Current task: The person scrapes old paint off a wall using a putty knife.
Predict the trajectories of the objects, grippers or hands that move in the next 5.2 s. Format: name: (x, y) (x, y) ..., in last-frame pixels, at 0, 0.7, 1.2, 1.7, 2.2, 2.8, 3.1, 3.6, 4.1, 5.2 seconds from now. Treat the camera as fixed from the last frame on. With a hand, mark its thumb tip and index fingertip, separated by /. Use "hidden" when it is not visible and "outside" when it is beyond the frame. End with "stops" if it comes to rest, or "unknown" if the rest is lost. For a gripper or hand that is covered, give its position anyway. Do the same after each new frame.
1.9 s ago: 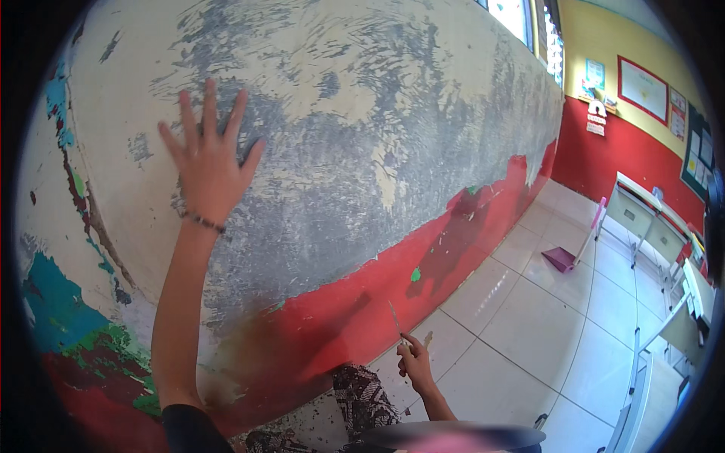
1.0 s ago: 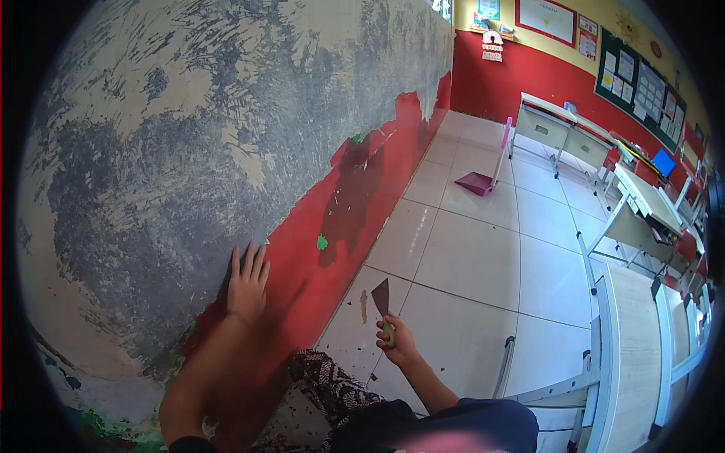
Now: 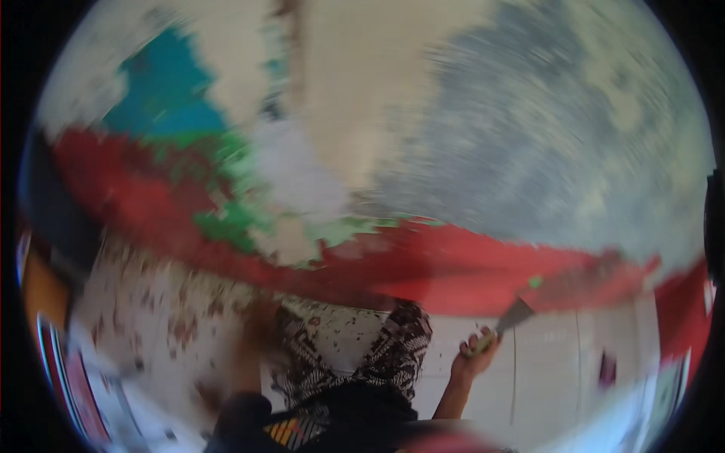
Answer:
putty knife with pale green handle: (502, 326) (326, 228) (285, 178) (276, 176) (254, 159) (251, 155) (239, 140) (247, 156) (250, 152) (265, 129)
left hand: (282, 311)/(273, 294) (274, 278)/(262, 251) (252, 152)/(273, 149) (255, 136)/(277, 136) (229, 117)/(253, 130) (227, 109)/(252, 121) (212, 94)/(236, 108) (228, 106)/(247, 122) (230, 99)/(252, 110) (234, 80)/(261, 88)
right hand: (497, 337)/(497, 329) (340, 249)/(332, 227) (292, 195)/(297, 167) (281, 195)/(290, 169) (256, 182)/(270, 154) (251, 171)/(264, 146) (239, 156)/(250, 133) (245, 168)/(254, 144) (245, 164)/(256, 138) (254, 142)/(265, 117)

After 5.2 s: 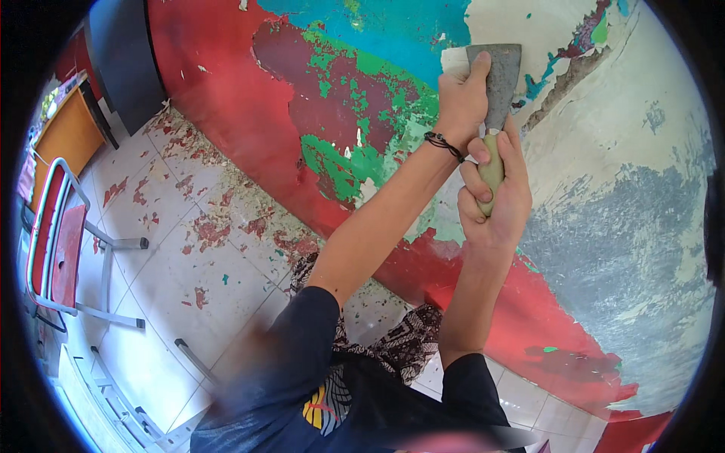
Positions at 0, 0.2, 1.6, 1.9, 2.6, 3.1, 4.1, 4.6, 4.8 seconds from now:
putty knife with pale green handle: (494, 122) (487, 127) (478, 108) (480, 92) (480, 98) (474, 71) (478, 101) (473, 130) (474, 109)
left hand: (483, 55)/(496, 79) (479, 56)/(493, 71) (477, 41)/(483, 64) (478, 27)/(488, 50) (477, 25)/(485, 55) (477, 16)/(478, 39) (474, 31)/(469, 68) (469, 67)/(474, 102) (473, 47)/(477, 73)
right hand: (504, 138)/(501, 113) (498, 140)/(497, 114) (487, 121)/(483, 94) (490, 105)/(487, 80) (488, 109)/(482, 82) (486, 86)/(477, 64) (488, 119)/(481, 91) (484, 148)/(480, 122) (485, 126)/(479, 98)

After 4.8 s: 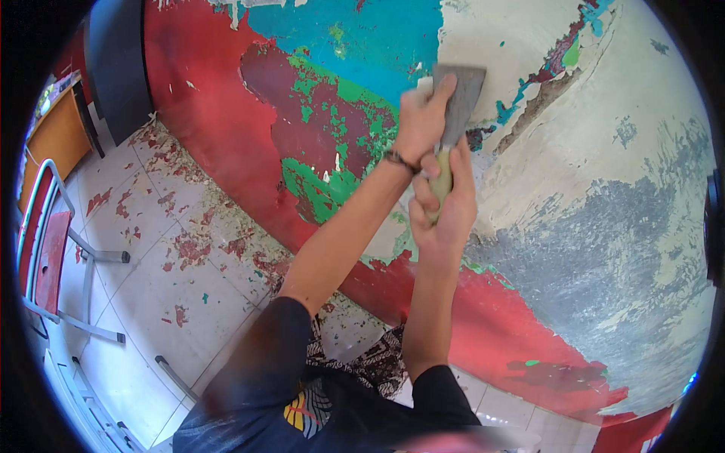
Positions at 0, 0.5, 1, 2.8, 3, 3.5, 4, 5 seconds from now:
putty knife with pale green handle: (449, 138) (455, 154) (445, 158) (446, 128) (444, 130) (376, 143) (366, 238) (357, 334)
left hand: (451, 78)/(454, 103) (457, 89)/(467, 110) (450, 90)/(460, 108) (451, 62)/(448, 98) (449, 60)/(450, 95) (367, 88)/(382, 113) (222, 335)/(228, 335) (249, 320)/(240, 306)
right hand: (458, 154)/(454, 127) (459, 165)/(462, 138) (448, 169)/(450, 142) (454, 138)/(450, 115) (450, 136)/(447, 116) (384, 155)/(386, 138) (350, 329)/(351, 319) (362, 347)/(362, 339)

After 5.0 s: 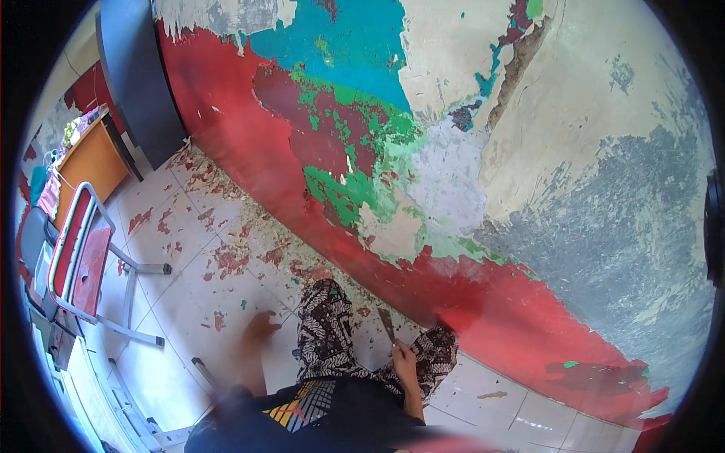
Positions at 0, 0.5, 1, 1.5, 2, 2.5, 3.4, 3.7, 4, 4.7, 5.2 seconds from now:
putty knife with pale green handle: (392, 336) (384, 295) (498, 324) (510, 337) (511, 329) (510, 319) (525, 283) (473, 238) (456, 192) (503, 330) (404, 293)
left hand: (286, 323)/(278, 311) (368, 297)/(371, 283) (269, 355)/(265, 351) (283, 440)/(279, 432) (278, 449)/(262, 436) (299, 443)/(293, 435) (287, 339)/(279, 328) (358, 255)/(360, 237) (373, 192)/(375, 162) (396, 307)/(405, 284) (379, 278)/(396, 273)
right hand: (396, 349)/(397, 342) (383, 319)/(387, 303) (497, 345)/(500, 328) (528, 342)/(521, 332) (526, 340)/(520, 330) (524, 329)/(518, 320) (524, 319)/(531, 298) (472, 271)/(480, 238) (451, 218)/(463, 195) (496, 342)/(488, 337) (403, 311)/(399, 297)

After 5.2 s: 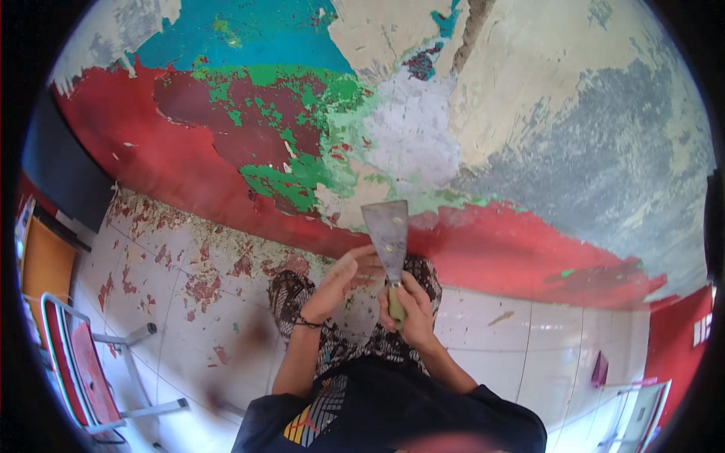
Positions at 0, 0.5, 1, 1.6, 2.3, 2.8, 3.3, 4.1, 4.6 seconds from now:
putty knife with pale green handle: (393, 270) (407, 232) (442, 153) (440, 137) (419, 147) (401, 253) (367, 276) (391, 104) (398, 97)
left hand: (363, 264)/(377, 251) (397, 191)/(400, 184) (429, 96)/(426, 109) (425, 85)/(426, 91) (409, 81)/(407, 93) (395, 219)/(397, 217) (351, 270)/(341, 264) (366, 44)/(392, 61) (366, 38)/(395, 47)
right hand: (401, 289)/(389, 275) (418, 253)/(419, 220) (452, 178)/(455, 143) (453, 163)/(458, 131) (418, 175)/(426, 139) (400, 265)/(397, 252) (375, 292)/(372, 279) (399, 129)/(403, 95) (402, 125)/(409, 84)

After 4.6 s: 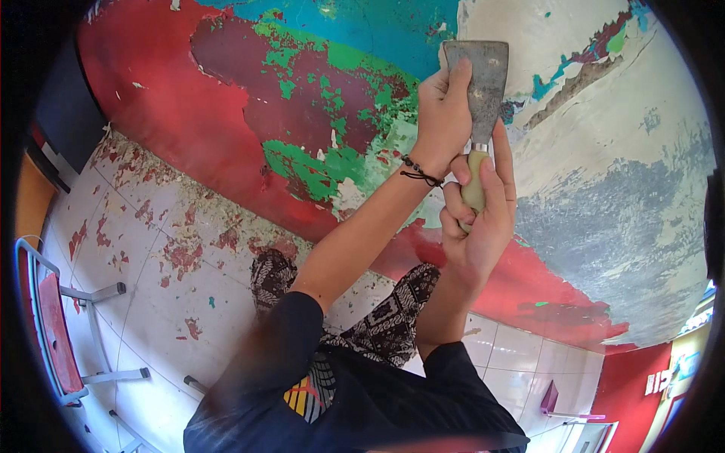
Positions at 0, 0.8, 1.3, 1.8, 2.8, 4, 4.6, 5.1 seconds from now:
putty knife with pale green handle: (480, 134) (471, 137) (469, 132) (465, 119) (359, 242) (468, 174) (470, 160) (468, 167)
left hand: (467, 67)/(484, 83) (458, 53)/(478, 78) (463, 52)/(477, 74) (457, 40)/(474, 67) (352, 227)/(357, 237) (447, 131)/(461, 141) (452, 101)/(471, 116) (448, 102)/(478, 115)
right hand: (487, 165)/(494, 126) (482, 157)/(488, 118) (483, 157)/(487, 115) (484, 146)/(484, 104) (370, 265)/(370, 250) (469, 201)/(465, 172) (479, 187)/(474, 156) (475, 187)/(470, 157)

